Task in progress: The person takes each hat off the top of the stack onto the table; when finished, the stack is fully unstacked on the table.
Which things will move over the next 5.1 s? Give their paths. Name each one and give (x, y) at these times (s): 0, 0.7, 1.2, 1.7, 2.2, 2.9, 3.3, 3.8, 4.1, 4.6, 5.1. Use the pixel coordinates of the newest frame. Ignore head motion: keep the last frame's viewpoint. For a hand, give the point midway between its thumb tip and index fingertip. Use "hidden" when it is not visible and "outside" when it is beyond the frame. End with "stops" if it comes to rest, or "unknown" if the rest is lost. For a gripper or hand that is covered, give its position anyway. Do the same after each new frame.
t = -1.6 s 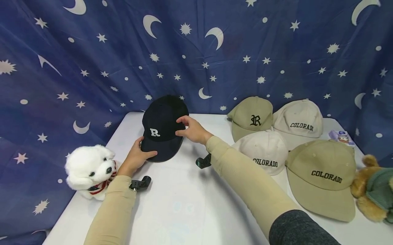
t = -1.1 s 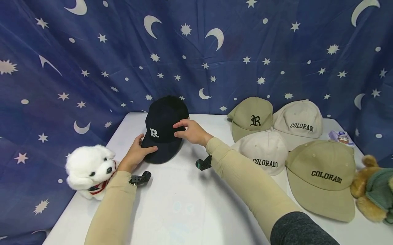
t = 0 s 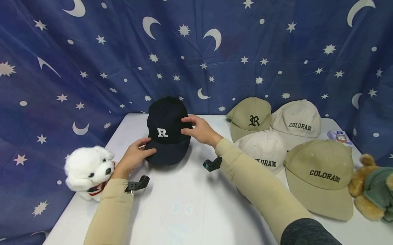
navy baseball cap with white R: (168, 134) (180, 136) (194, 142) (201, 152) (204, 158) (209, 163) (210, 166) (211, 168) stops
left hand: (153, 143) (166, 147) (175, 154) (182, 163) (184, 169) (188, 176) (189, 178) stops
right hand: (181, 126) (196, 123) (207, 126) (211, 133) (212, 136) (215, 141) (216, 143) (218, 145) (220, 146) stops

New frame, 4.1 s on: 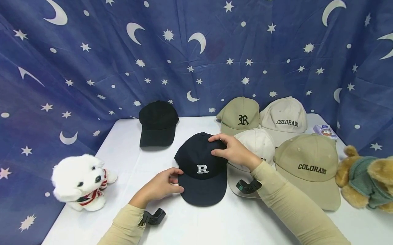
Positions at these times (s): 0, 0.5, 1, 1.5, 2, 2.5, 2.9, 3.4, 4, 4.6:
left hand: (182, 182) (183, 182) (183, 181) (183, 180) (183, 181) (179, 174) (168, 156) (153, 137) (147, 138) (148, 139)

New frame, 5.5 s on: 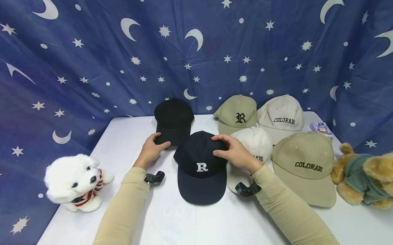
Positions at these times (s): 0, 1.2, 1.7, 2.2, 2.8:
plain black baseball cap: (174, 122) (180, 122) (185, 122) (191, 121) (195, 121)
left hand: (164, 137) (167, 133) (172, 132) (178, 131) (182, 131)

